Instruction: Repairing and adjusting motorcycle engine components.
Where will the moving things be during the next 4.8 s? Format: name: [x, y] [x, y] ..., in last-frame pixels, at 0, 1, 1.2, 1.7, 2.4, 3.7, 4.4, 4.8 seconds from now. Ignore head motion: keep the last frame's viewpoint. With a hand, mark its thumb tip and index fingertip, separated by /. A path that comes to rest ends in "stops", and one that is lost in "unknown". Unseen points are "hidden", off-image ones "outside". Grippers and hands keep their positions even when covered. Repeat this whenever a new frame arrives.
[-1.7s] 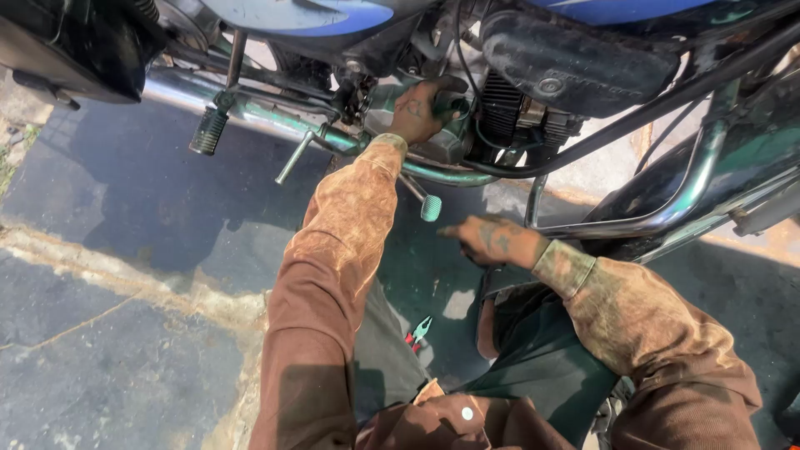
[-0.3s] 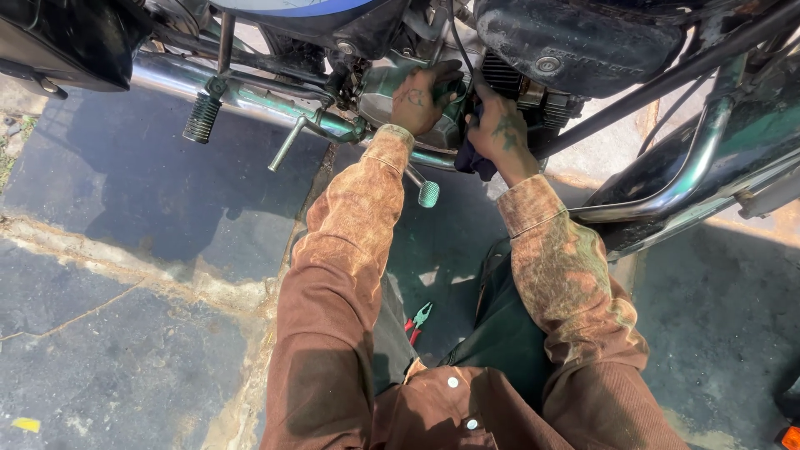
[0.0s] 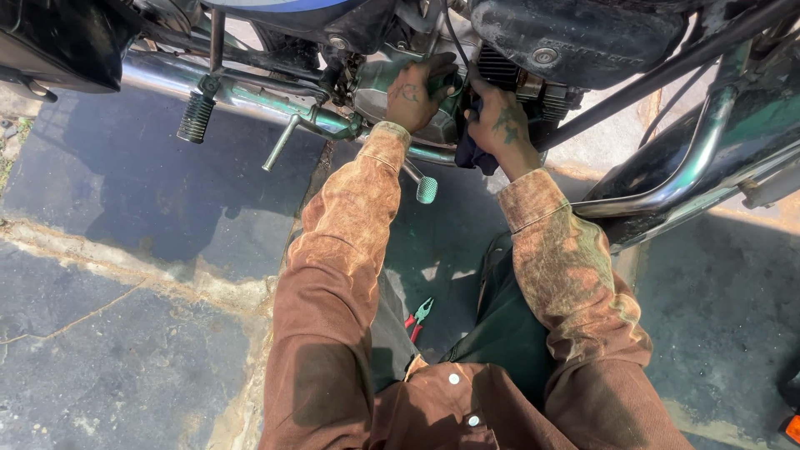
left hand: [451, 90]/[451, 57] [459, 85]/[444, 59] [461, 84]/[444, 61] [460, 94]/[448, 59] [450, 86]/[448, 51] [450, 86]/[451, 42] stops
right hand: [466, 115]/[471, 67] [465, 118]/[471, 63] [468, 117]/[472, 64] [464, 118]/[474, 62] [453, 131]/[462, 69] [460, 131]/[471, 71] stops

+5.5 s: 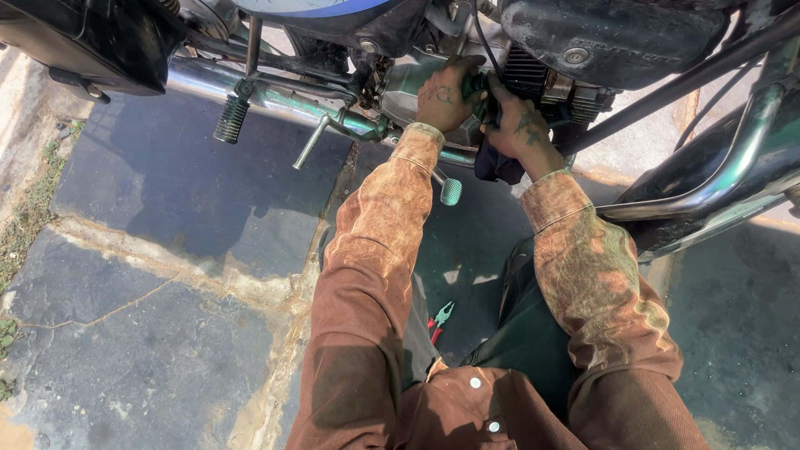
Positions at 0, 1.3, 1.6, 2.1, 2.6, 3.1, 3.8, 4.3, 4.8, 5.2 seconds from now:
right hand: [482, 134]/[491, 73] [486, 136]/[494, 84] [481, 136]/[487, 91] [484, 137]/[494, 81] [481, 144]/[488, 94] [487, 143]/[496, 81] [488, 143]/[500, 78] [484, 145]/[495, 96] [479, 146]/[492, 81] [483, 143]/[498, 78]

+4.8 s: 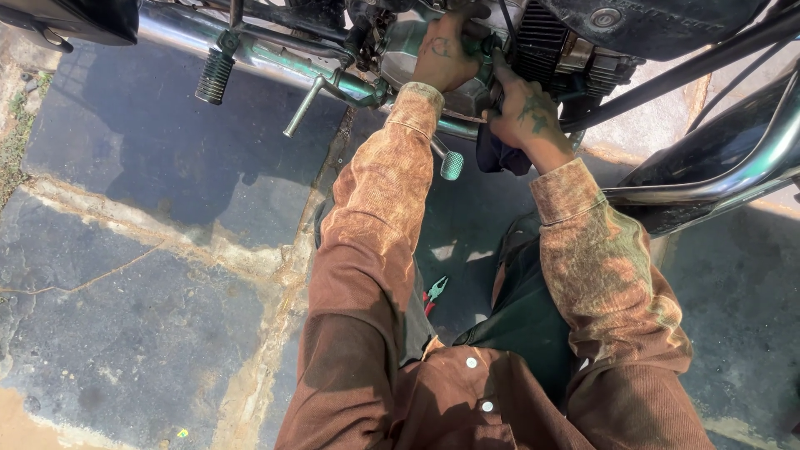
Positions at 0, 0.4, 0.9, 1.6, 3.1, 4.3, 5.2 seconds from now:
oil dipstick with black cap: [489, 45] [491, 47] [492, 44] [489, 44] [489, 46] [486, 45] [468, 12]
dark blue cloth rag: [500, 151] [502, 152] [499, 152] [502, 147] [504, 144] [507, 136] [504, 137]
left hand: [478, 54]/[485, 12] [480, 51]/[482, 18] [478, 55]/[485, 8] [478, 55]/[488, 9] [477, 57]/[483, 16] [484, 54]/[494, 24] [457, 17]/outside
right hand: [485, 118]/[502, 46] [489, 115]/[509, 43] [484, 116]/[500, 47] [489, 113]/[502, 45] [492, 112]/[505, 44] [495, 103]/[520, 33] [501, 108]/[516, 81]

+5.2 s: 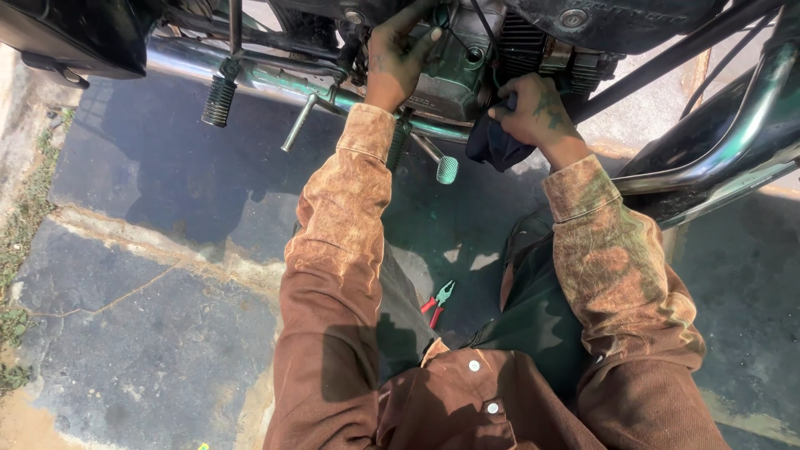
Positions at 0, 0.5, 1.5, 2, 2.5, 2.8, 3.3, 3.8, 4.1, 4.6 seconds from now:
oil dipstick with black cap: [450, 27] [423, 22] [423, 29] [422, 24] [433, 53] [438, 46] [456, 56] [471, 74] [471, 80] [467, 95]
dark blue cloth rag: [498, 143] [508, 131] [499, 122] [497, 88] [490, 72] [484, 79] [479, 91] [461, 123] [478, 131] [471, 142]
left hand: [440, 33]/outside [402, 30]/outside [403, 35]/outside [401, 37]/outside [422, 69]/[432, 28] [429, 64]/[437, 19] [445, 71]/[459, 32] [458, 89]/[473, 60] [460, 94]/[474, 68] [459, 100]/[464, 85]
right hand: [492, 115]/[504, 88] [501, 108]/[516, 107] [499, 101]/[507, 96] [522, 51]/[519, 49] [546, 37]/[525, 40] [521, 65]/[503, 43] [529, 50]/[491, 51] [484, 99]/[491, 83] [482, 99]/[467, 93] [471, 117]/[465, 120]

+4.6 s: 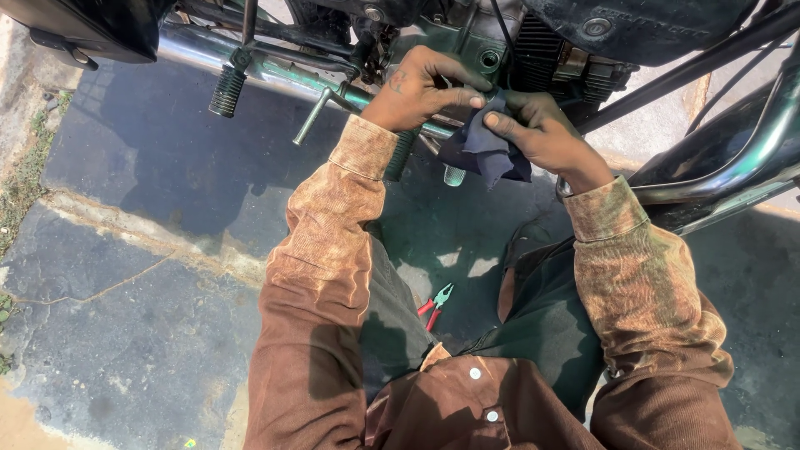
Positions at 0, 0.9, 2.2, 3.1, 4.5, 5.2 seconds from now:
oil dipstick with black cap: [488, 98] [479, 87] [469, 77] [394, 9] [562, 67] [562, 63]
dark blue cloth rag: [486, 145] [492, 149] [484, 155] [499, 136] [544, 115] [542, 103]
left hand: [479, 102]/[485, 87] [489, 70]/[469, 76] [463, 53]/[453, 59] outside [531, 117]/[535, 132] [523, 117]/[522, 133]
right hand: [489, 120]/[481, 122] [484, 116]/[493, 101] [486, 110]/[478, 123] [511, 114]/[505, 116] [581, 70]/[540, 89] [572, 67]/[539, 74]

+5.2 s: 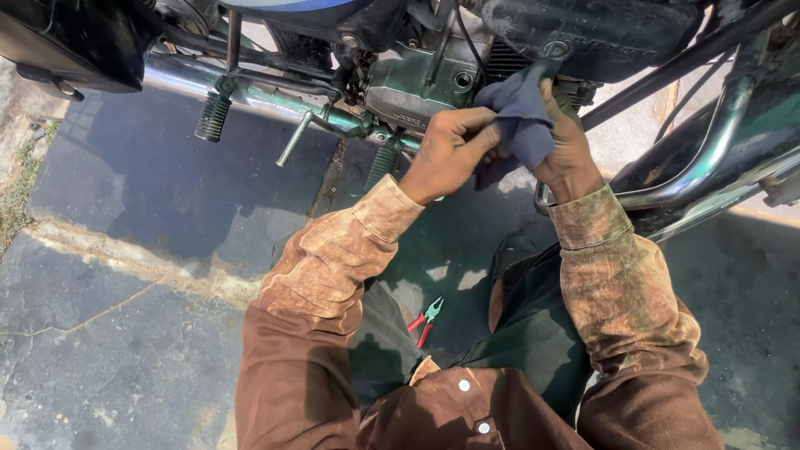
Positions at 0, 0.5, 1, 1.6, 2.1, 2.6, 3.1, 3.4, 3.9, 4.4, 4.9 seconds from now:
oil dipstick with black cap: [538, 77] [535, 83] [535, 93] [524, 108] [496, 168] [474, 197] [480, 196] [480, 200] [444, 214] [420, 202] [443, 200]
dark blue cloth rag: [521, 115] [500, 121] [491, 143] [481, 154] [469, 210] [456, 236] [462, 224] [467, 217] [464, 192] [552, 138] [517, 175]
left hand: [503, 129]/[504, 143] [482, 154]/[484, 140] [465, 147]/[479, 163] [468, 155]/[486, 167] [442, 210]/[468, 212] [441, 248]/[451, 233] [450, 242]/[452, 236] [451, 242]/[450, 244] [425, 247]/[425, 241] [403, 251]/[410, 238] [417, 255]/[430, 237]
right hand: [547, 81]/[518, 88] [520, 112]/[507, 107] [519, 119]/[497, 122] [495, 152]/[494, 136] [477, 200]/[473, 187] [458, 231]/[455, 221] [468, 213]/[465, 204] [471, 209]/[470, 197] [478, 172]/[471, 166] [591, 127]/[572, 141] [547, 165]/[530, 154]

